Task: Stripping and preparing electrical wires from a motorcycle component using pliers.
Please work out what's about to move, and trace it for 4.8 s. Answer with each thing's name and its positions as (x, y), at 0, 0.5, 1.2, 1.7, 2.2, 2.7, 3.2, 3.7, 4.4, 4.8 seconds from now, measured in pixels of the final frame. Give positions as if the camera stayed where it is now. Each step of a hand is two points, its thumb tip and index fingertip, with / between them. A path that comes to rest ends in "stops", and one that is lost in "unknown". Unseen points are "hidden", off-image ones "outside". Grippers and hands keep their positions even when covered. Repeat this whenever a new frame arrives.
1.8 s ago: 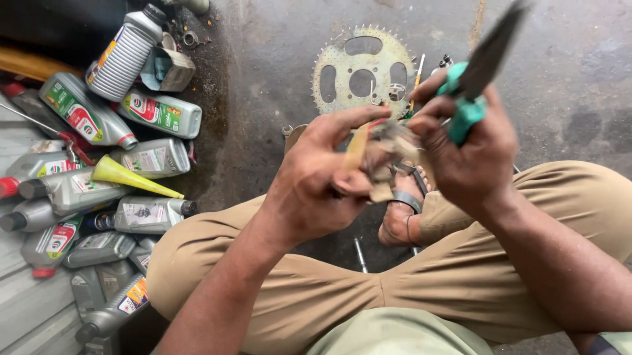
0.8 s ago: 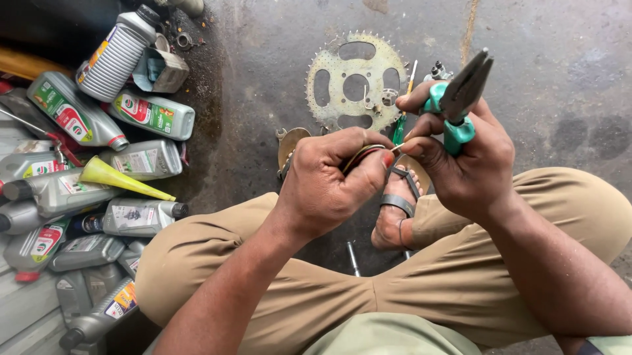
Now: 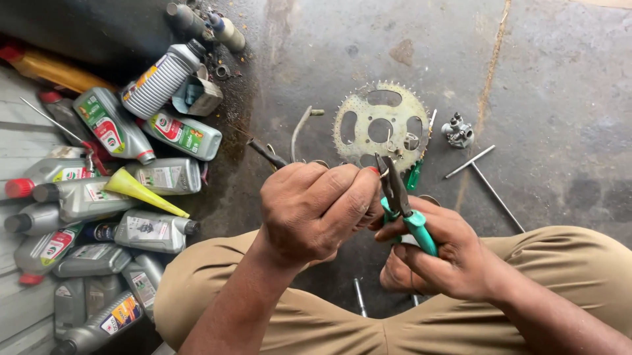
green-handled needle-nose pliers: (401, 202) (403, 197) (391, 163) (388, 159) (388, 158) (389, 155) (390, 157) (391, 160) (384, 165) (388, 179)
magneto coil with multicolored wire harness: (286, 166) (304, 172) (304, 161) (352, 166) (361, 196) (360, 197) (301, 155) (296, 154) (282, 160) (351, 173)
left hand: (380, 191)/(370, 173) (388, 196)/(382, 178) (379, 156)/(370, 159) (374, 151)/(366, 151) (367, 146)/(371, 148) (364, 145)/(370, 154) (370, 147)/(364, 151) (368, 156)/(367, 154) (365, 150)/(350, 165) (363, 168)/(348, 177)
right hand: (407, 248)/(387, 239) (409, 243)/(391, 230) (400, 204)/(384, 196) (394, 197)/(382, 192) (394, 190)/(372, 177) (398, 182)/(380, 176) (399, 188)/(381, 176) (394, 196)/(379, 191) (392, 191)/(382, 190) (397, 213)/(384, 213)

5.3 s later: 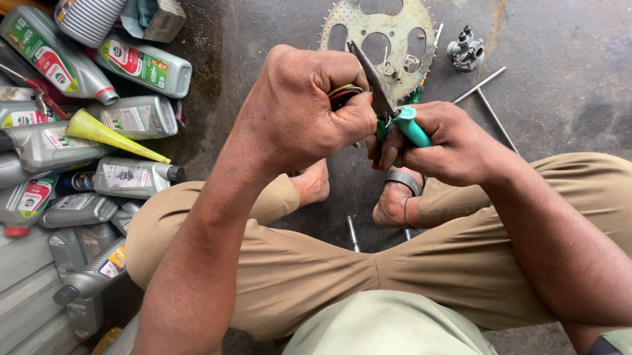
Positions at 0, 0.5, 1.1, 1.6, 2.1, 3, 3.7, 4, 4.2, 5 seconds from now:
green-handled needle-nose pliers: (390, 113) (401, 117) (555, 43) (507, 33) (426, 102) (404, 35) outside outside outside outside
magneto coil with multicolored wire harness: (346, 99) (348, 135) (287, 180) (330, 134) (354, 132) (314, 103) (346, 147) (341, 72) (340, 68) (349, 44)
small metal component with white wire: (390, 69) (390, 69) (390, 69) (390, 69) (390, 69) (390, 69) outside outside outside (460, 3)
left hand: (361, 100)/(361, 103) (368, 123)/(364, 122) (278, 157)/(291, 161) (348, 128)/(350, 132) (373, 135)/(375, 126) (334, 54)/(336, 61) (353, 77)/(361, 83) (337, 9)/(341, 13) (343, 6)/outside (364, 45)/(361, 6)
right hand: (405, 156)/(393, 160) (414, 168)/(404, 174) (523, 89)/(519, 78) (446, 91)/(437, 76) (388, 131)/(389, 114) (398, 58)/(405, 61) (442, 1)/(446, 21) outside outside (438, 16)/(427, 15)

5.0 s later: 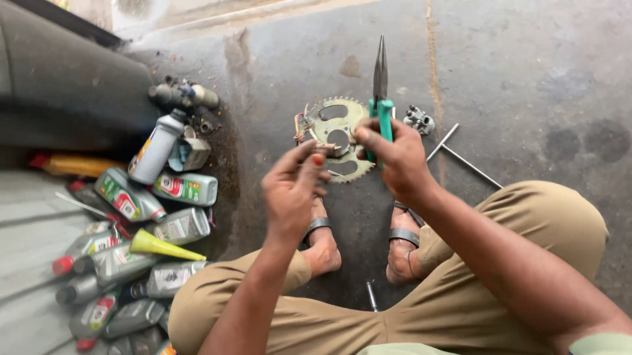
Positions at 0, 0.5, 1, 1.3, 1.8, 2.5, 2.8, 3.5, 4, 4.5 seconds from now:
green-handled needle-nose pliers: (381, 101) (370, 116) (359, 138) (400, 94) (360, 134) (341, 165) (340, 162) (344, 155) stops
small metal component with white wire: (355, 132) (305, 160) (313, 173) (270, 164) (245, 155) (232, 160) (236, 169) (257, 174) stops
left hand: (317, 159)/(312, 137) (315, 159)/(327, 155) (333, 172)/(338, 165) (303, 161)/(308, 157) (277, 152)/(281, 148) (272, 145)/(272, 140) (288, 151)/(284, 143) (305, 158)/(302, 150) stops
right hand: (364, 129)/(361, 128) (349, 156)/(347, 144) (348, 168)/(353, 162) (379, 128)/(383, 134) (357, 170)/(354, 165) (348, 198)/(333, 180) (345, 199)/(332, 190) (348, 189)/(339, 185) (347, 186)/(339, 182) (353, 183)/(342, 183)

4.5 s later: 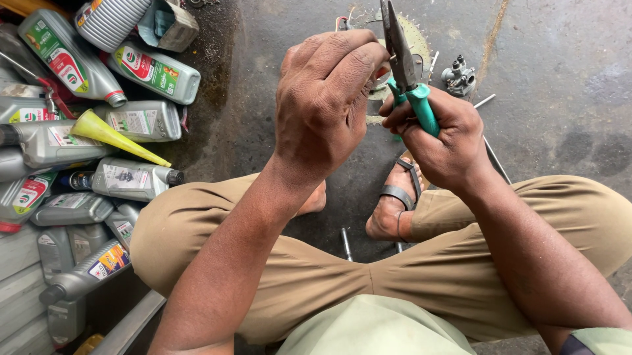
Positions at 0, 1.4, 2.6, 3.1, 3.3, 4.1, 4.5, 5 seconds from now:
green-handled needle-nose pliers: (410, 84) (409, 87) (394, 102) (391, 107) (393, 112) (391, 139) (392, 154) (384, 170)
small metal component with white wire: (387, 61) (383, 59) hidden hidden hidden (381, 115) (381, 129) (367, 135)
left hand: (371, 70)/(381, 50) (377, 62)/(378, 69) (365, 79)/(358, 82) (369, 92)/(344, 105) (374, 94)/(346, 109) (371, 123)/(341, 142) (364, 141)/(354, 150) (352, 146)/(319, 159)
right hand: (404, 122)/(392, 119) (411, 126)/(396, 126) (392, 144)/(378, 133) (396, 146)/(382, 145) (401, 153)/(385, 153) (418, 205)/(397, 215) (429, 221)/(420, 224) (414, 252)/(403, 246)

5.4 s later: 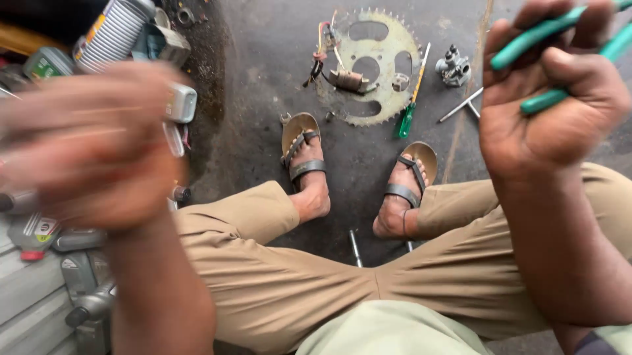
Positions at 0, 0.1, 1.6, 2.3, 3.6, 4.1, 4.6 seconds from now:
green-handled needle-nose pliers: (583, 35) (531, 33) (436, 38) (406, 64) stops
small metal component with white wire: (339, 129) (339, 123) (300, 82) (375, 93) (379, 105) (379, 114) (378, 101)
left hand: (291, 143)/(275, 150) (309, 135)/(284, 147) (285, 95)/(281, 131) (357, 99)/(373, 117) (370, 106)/(368, 131) (383, 144)/(378, 116) (375, 123)/(389, 118)
right hand: (545, 68)/(552, 36) (495, 73)/(496, 34) (443, 111)/(410, 74) (393, 110)/(363, 68) (434, 108)/(430, 82) (417, 115)/(416, 116) (444, 110)/(441, 105)

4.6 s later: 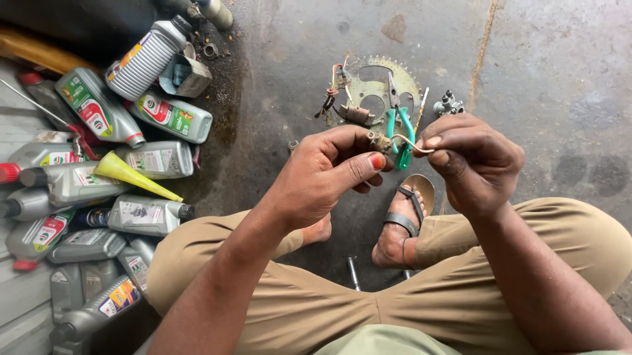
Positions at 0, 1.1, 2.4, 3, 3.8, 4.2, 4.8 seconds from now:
magneto coil with multicolored wire harness: (355, 114) (355, 114) (361, 123) (357, 117) (378, 161) (375, 170) (410, 147)
small metal component with white wire: (380, 142) (384, 149) (320, 79) (317, 86) (341, 118) (335, 113) (367, 110)
left hand: (379, 160)/(390, 156) (371, 158)/(382, 141) (320, 89)/(318, 82) (310, 89)/(316, 83) (334, 119)/(341, 117) (327, 119)/(333, 114) (362, 115)/(371, 111)
right hand: (436, 152)/(433, 148) (417, 166)/(422, 154) (387, 125)/(386, 112) (363, 107)/(372, 105) (383, 166)/(393, 163) (377, 171)/(385, 167) (419, 149)/(430, 142)

